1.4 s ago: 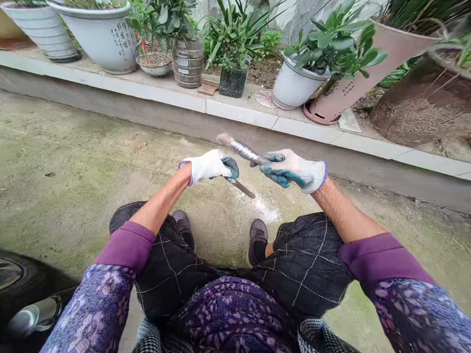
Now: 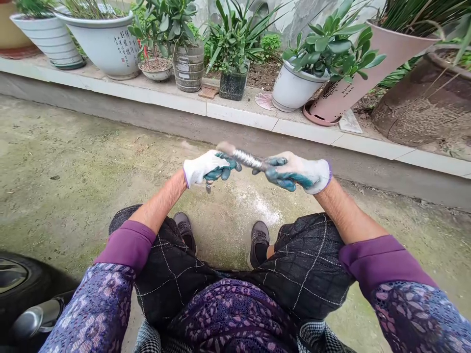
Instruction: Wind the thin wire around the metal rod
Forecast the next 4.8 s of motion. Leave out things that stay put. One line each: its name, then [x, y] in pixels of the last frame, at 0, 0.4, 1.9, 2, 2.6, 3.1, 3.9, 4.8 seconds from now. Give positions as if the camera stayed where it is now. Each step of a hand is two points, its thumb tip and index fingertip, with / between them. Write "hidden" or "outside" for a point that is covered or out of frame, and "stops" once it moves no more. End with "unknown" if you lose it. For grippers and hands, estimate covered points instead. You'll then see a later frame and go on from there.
thick rod wrapped with silver wire: [250, 161] [250, 177] [249, 147] [249, 145] [252, 167] [250, 167] [249, 156] [251, 146]
thin stick spool with band of wire: [208, 187] hidden [229, 189] [228, 182] [216, 214] [217, 215] [219, 215] [216, 214]
left hand: [234, 171]/[238, 174] [234, 180]/[236, 181] [233, 149]/[233, 146] [236, 152]/[239, 147] [237, 171]/[241, 172] unknown
right hand: [262, 174]/[252, 172] [256, 182]/[256, 180] [253, 160]/[256, 161] [254, 160]/[257, 162] [262, 182]/[256, 178] [258, 177]/[258, 174] [257, 170]/[254, 168] [258, 162]/[258, 162]

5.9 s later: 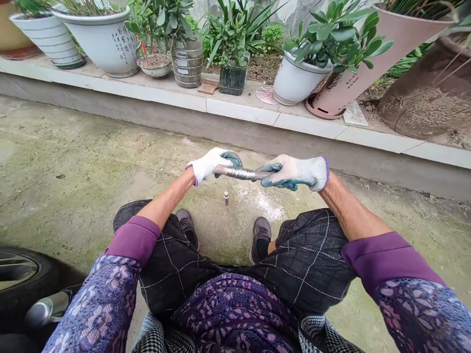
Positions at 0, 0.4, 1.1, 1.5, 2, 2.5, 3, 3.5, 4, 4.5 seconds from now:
thick rod wrapped with silver wire: [247, 175] [253, 167] [248, 173] [251, 164] [251, 159] [251, 173] [251, 139] [236, 141] [236, 157] [225, 145]
thin stick spool with band of wire: [227, 198] [220, 197] [223, 194] [218, 193] [224, 194] [218, 190] [232, 188] [223, 170] [235, 183] [259, 195]
left hand: [234, 167]/[240, 169] [238, 172]/[239, 175] [234, 169]/[241, 171] [236, 169]/[239, 170] [238, 164]/[243, 165] [234, 173]/[237, 176] [228, 148]/[231, 145] [242, 138]/[238, 140] [251, 153]/[239, 151] [239, 154]/[233, 150]
right hand: [262, 186]/[257, 183] [261, 175]/[260, 172] [260, 184]/[256, 182] [262, 173]/[262, 170] [259, 174]/[254, 170] [261, 181]/[262, 179] [254, 156]/[256, 156] [237, 157]/[237, 153] [234, 154]/[234, 151] [249, 158]/[243, 161]

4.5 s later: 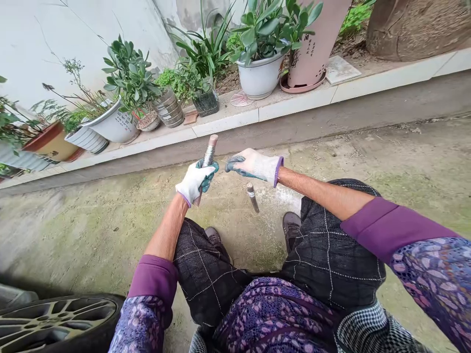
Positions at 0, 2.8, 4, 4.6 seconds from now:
thick rod wrapped with silver wire: [205, 167] [213, 171] [198, 172] [225, 190]
thin stick spool with band of wire: [252, 198] [233, 198] [243, 217] [246, 206]
left hand: [219, 170]/[215, 167] [220, 175]/[219, 172] [208, 167]/[208, 163] [230, 198]/[233, 193]
right hand: [229, 169]/[227, 173] [228, 176]/[227, 178] [224, 178]/[225, 183] [235, 176]/[238, 178]

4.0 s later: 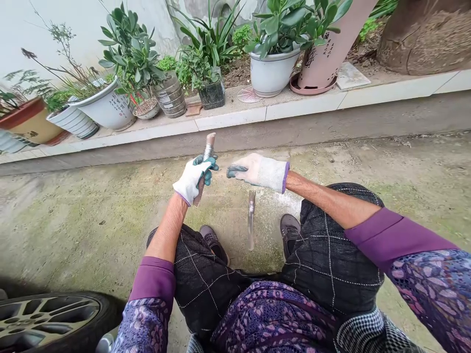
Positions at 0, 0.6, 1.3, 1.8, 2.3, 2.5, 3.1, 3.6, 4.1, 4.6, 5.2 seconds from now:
thick rod wrapped with silver wire: [205, 167] [230, 188] [213, 172] [226, 185] [207, 168] [210, 167] [224, 187] [214, 168] [201, 170] [196, 169] [146, 175]
thin stick spool with band of wire: [251, 218] [254, 206] [257, 196] [248, 200] [246, 189] [239, 186] [247, 194] [250, 190] [242, 188] [290, 193] [279, 175]
left hand: [216, 162]/[215, 158] [235, 197]/[238, 192] [220, 177]/[218, 174] [234, 190]/[232, 190] [221, 170]/[220, 163] [218, 173]/[218, 169] [229, 191]/[228, 193] [229, 173]/[227, 168] [218, 168]/[216, 161] [213, 161]/[211, 155] [148, 157]/[144, 163]
right hand: [233, 174]/[233, 180] [243, 174]/[244, 176] [233, 180]/[235, 182] [236, 174]/[235, 177] [230, 174]/[229, 178] [232, 177]/[233, 179] [234, 176]/[230, 179] [233, 172]/[231, 175] [228, 167]/[227, 171] [235, 167]/[234, 170] [274, 163]/[275, 160]

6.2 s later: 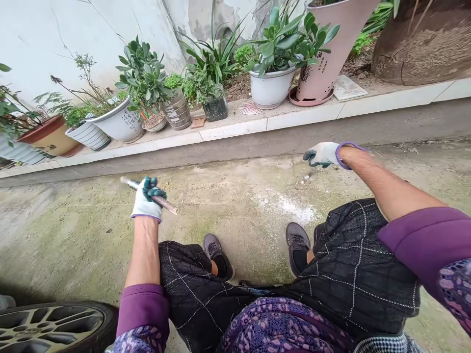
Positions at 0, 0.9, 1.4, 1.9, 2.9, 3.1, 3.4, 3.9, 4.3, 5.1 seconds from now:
thick rod wrapped with silver wire: [149, 194] [217, 180] [223, 181] hidden hidden [230, 196] [223, 179] [222, 196] [228, 187] [227, 186]
left hand: [151, 178]/[149, 181] [232, 174]/[229, 174] [237, 181]/[231, 179] unknown
right hand: [313, 159]/[306, 158] [232, 181]/[231, 182] [240, 180]/[239, 185] [244, 181]/[242, 184] [246, 186]/[245, 187] [245, 179]/[244, 182] [240, 176]/[240, 180] [241, 189]/[244, 190] [244, 174]/[244, 178] [244, 192]/[246, 191]

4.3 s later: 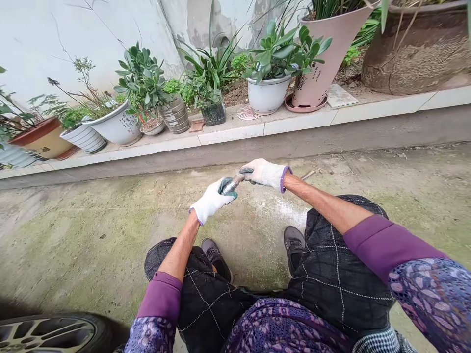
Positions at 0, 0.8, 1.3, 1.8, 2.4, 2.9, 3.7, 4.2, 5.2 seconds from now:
thick rod wrapped with silver wire: [226, 191] [225, 190] [225, 189] [213, 197] [232, 197] [223, 206] [237, 206] [227, 191] [233, 203]
thin stick spool with band of wire: [305, 176] [305, 176] [305, 176] [305, 176] [305, 176] [305, 176] [305, 176] [305, 176] [280, 196]
right hand: [243, 178]/[243, 182] [242, 196]/[245, 195] [240, 180]/[241, 185] [239, 192]/[239, 193] [251, 190]/[251, 194] unknown

